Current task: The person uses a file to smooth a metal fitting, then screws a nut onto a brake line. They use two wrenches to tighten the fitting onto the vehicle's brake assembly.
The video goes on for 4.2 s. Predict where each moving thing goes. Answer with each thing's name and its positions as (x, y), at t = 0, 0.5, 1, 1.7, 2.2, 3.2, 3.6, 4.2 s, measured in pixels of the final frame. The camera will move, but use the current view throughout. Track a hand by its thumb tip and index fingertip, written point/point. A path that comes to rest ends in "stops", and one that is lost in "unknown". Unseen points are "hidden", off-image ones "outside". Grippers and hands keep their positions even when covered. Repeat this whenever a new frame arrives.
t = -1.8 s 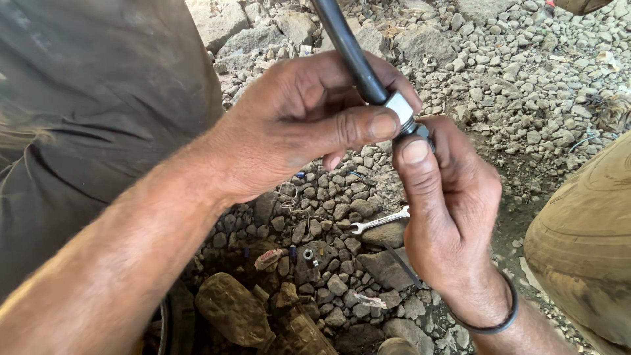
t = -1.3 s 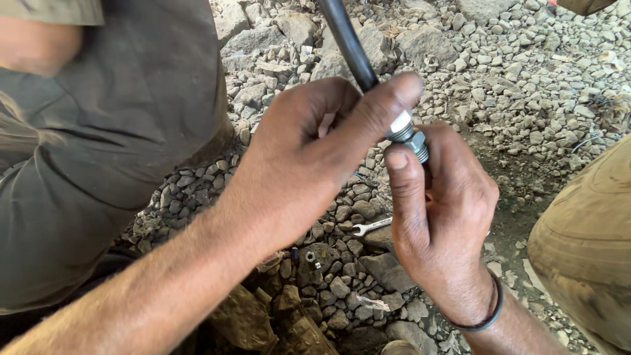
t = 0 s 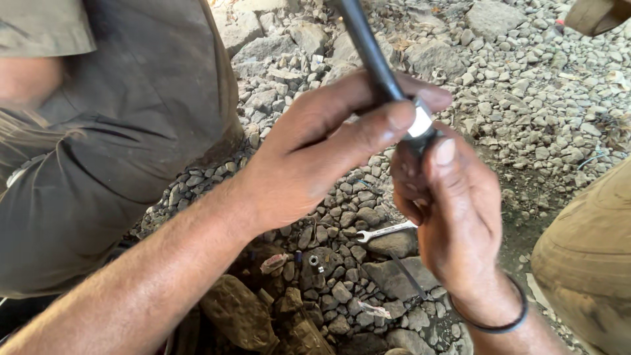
black brake line: (368, 47) (376, 47) (366, 41) (373, 42) (368, 36) (375, 36) (377, 39) (375, 41)
silver hex nut: (419, 118) (419, 103) (415, 116) (410, 131) (406, 112) (418, 121) (422, 121) (423, 103)
threaded metal fitting: (422, 142) (430, 124) (425, 130) (418, 157) (441, 168) (447, 151) (448, 148) (449, 123)
left hand: (386, 117)/(432, 98) (400, 124)/(423, 111) (414, 96)/(379, 131) (413, 95)/(416, 110) (409, 67)/(416, 83) (418, 79)/(429, 84) (418, 103)/(423, 93) (416, 98)/(410, 91)
right hand: (454, 154)/(415, 180) (432, 132)/(402, 157) (407, 141)/(420, 158) (442, 151)/(411, 199) (420, 178)/(420, 164) (424, 153)/(469, 137) (425, 155)/(481, 141) (439, 143)/(475, 120)

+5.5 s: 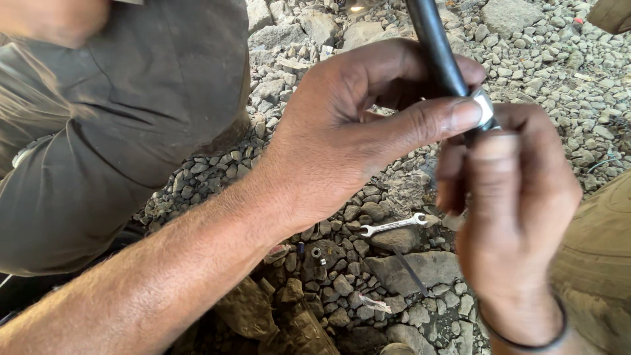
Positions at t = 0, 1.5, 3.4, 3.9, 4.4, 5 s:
black brake line: (434, 41) (407, 38) hidden hidden hidden outside
silver hex nut: (479, 108) (444, 119) hidden hidden hidden (299, 43)
threaded metal fitting: (487, 131) (452, 133) hidden hidden (414, 278) hidden
left hand: (484, 119)/(467, 87) (471, 89)/(453, 104) unknown
right hand: (510, 148)/(465, 155) (496, 98)/(443, 156) (334, 230)/(327, 243) (299, 210)/(295, 228) (422, 276)/(415, 290) (418, 10)/(407, 49)

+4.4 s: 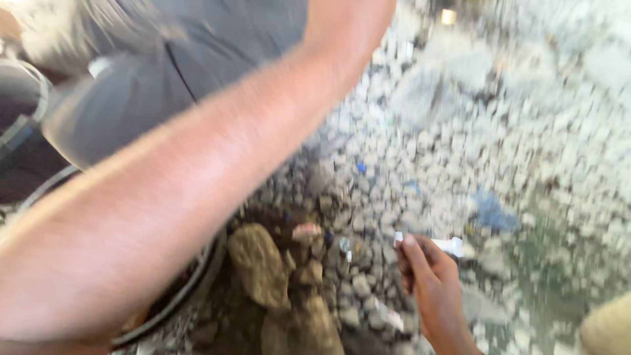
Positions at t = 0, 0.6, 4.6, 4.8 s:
threaded metal fitting: (399, 239) hidden hidden outside
large offset ring wrench: hidden hidden (176, 182) (142, 221)
slim double ring wrench: hidden hidden (196, 181) (162, 198)
left hand: outside outside (176, 203)/(169, 191) (181, 188)/(177, 194)
right hand: (408, 239)/(396, 249) outside unknown

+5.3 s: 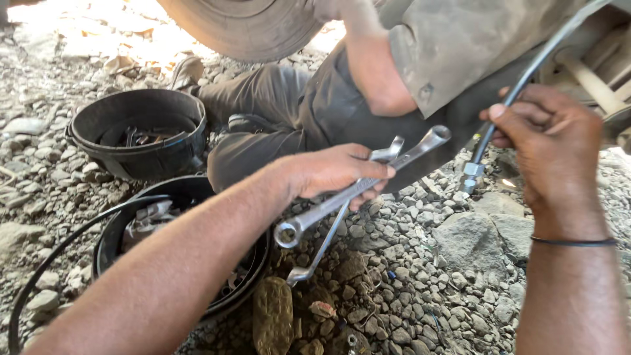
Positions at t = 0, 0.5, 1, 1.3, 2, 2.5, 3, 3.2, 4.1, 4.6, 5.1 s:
black brake line: (523, 81) (545, 64) (527, 116) (508, 118) (540, 33) (521, 34) (486, 61) (481, 67) (451, 125) (459, 96) (472, 77)
silver hex nut: (473, 170) (486, 167) (511, 146) (494, 147) (472, 166) (452, 155) (437, 147) hidden hidden (438, 139) (431, 148)
threaded metal fitting: (469, 184) (482, 183) (506, 162) (488, 162) (468, 180) hidden hidden hidden hidden hidden (426, 158)
large offset ring wrench: (342, 212) (351, 225) (336, 241) (342, 235) (403, 171) (442, 114) (404, 172) (408, 176) (437, 186) (443, 209) (439, 213)
slim double ring wrench: (363, 184) (383, 201) (373, 218) (378, 204) (511, 64) (470, 74) (429, 129) (424, 140) (369, 257) stops
left hand: (389, 176)/(376, 190) (397, 192)/(389, 205) (394, 211)/(383, 222) (405, 193)/(393, 208) (483, 127)/(471, 131) (456, 128)/(455, 120) (452, 117)/(453, 113) (454, 114)/(453, 112) (451, 105)/(454, 115) (450, 122)/(447, 114) (443, 136)/(445, 120)
right hand: (498, 107)/(505, 91) (511, 106)/(519, 88) (517, 95)/(513, 102) (511, 87)/(512, 91) (488, 108)/(492, 100) (447, 154)/(441, 159) (407, 181)/(401, 174) (406, 179)/(395, 176) (424, 197)/(421, 199) (435, 226)/(430, 221) (439, 193)/(435, 206)

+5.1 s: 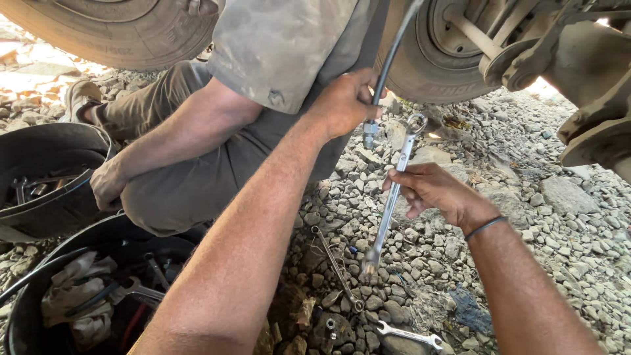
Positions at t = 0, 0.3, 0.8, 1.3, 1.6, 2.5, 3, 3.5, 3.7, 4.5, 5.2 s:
black brake line: (393, 47) (392, 40) (392, 39) (390, 46) (393, 50) (414, 48) (426, 59) (432, 59) (433, 59) (439, 62) (434, 64)
silver hex nut: (371, 129) (368, 123) (369, 124) (370, 121) (376, 123) (399, 133) (415, 138) (416, 143) stops
threaded metal fitting: (369, 141) (367, 135) (369, 135) (369, 132) (375, 134) (398, 143) (413, 149) (416, 152) (417, 153) (422, 159) (420, 158)
large offset ring wrench: (394, 192) (439, 144) (421, 146) (387, 217) (376, 220) (350, 177) (369, 158) (324, 154) (326, 151) (330, 151) (334, 146)
left hand: (380, 115)/(378, 98) (377, 110)/(375, 94) (378, 110)/(376, 93) (380, 108)/(375, 92) (384, 109)/(380, 94) (403, 119)/(395, 105) (418, 127)/(411, 112) (422, 133)/(418, 110) (422, 136)/(419, 109) (427, 139)/(422, 112) (427, 139)/(422, 110)
right hand: (389, 174)/(389, 186) (411, 164)/(399, 157) (415, 159)/(408, 149) (379, 187)/(375, 187) (370, 180)/(366, 185) (352, 162)/(350, 165) (344, 155)/(355, 155) (354, 141)/(366, 133) (353, 141)/(362, 136) (353, 146)/(372, 143) (365, 149)/(369, 143)

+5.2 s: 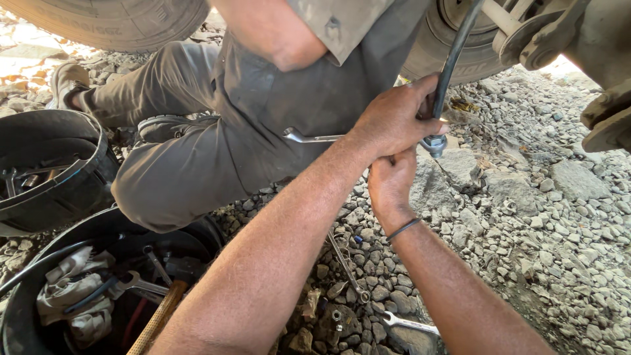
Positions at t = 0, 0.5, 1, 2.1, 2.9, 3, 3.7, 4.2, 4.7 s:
black brake line: (456, 49) (456, 51) (447, 48) (427, 50) (428, 54) (427, 53) (429, 91) (425, 104) (423, 99)
silver hex nut: (435, 140) (442, 143) (434, 137) (422, 127) (422, 128) (423, 127) (427, 118) (424, 121) (417, 125)
threaded metal fitting: (436, 152) (442, 155) (434, 149) (421, 139) (420, 140) (422, 139) (426, 130) (420, 131) (415, 135)
large offset ring wrench: (343, 138) (328, 145) (336, 136) (267, 172) (289, 151) (263, 165) (292, 139) (303, 130) (318, 122)
left hand: (444, 132)/(439, 100) (449, 130)/(445, 97) (438, 119)/(434, 84) (420, 131)/(419, 113) (418, 127)/(416, 118) (419, 127)/(414, 121) (426, 115)/(416, 113) (423, 116)/(413, 116) (419, 114)/(428, 90)
right hand: (376, 142)/(380, 136) (382, 140)/(393, 129) (396, 150)/(389, 154) (417, 142)/(418, 141) (417, 140)/(417, 142) (416, 142)/(416, 144) (421, 138)/(423, 132) (360, 251)/(366, 255) (344, 284)/(341, 266)

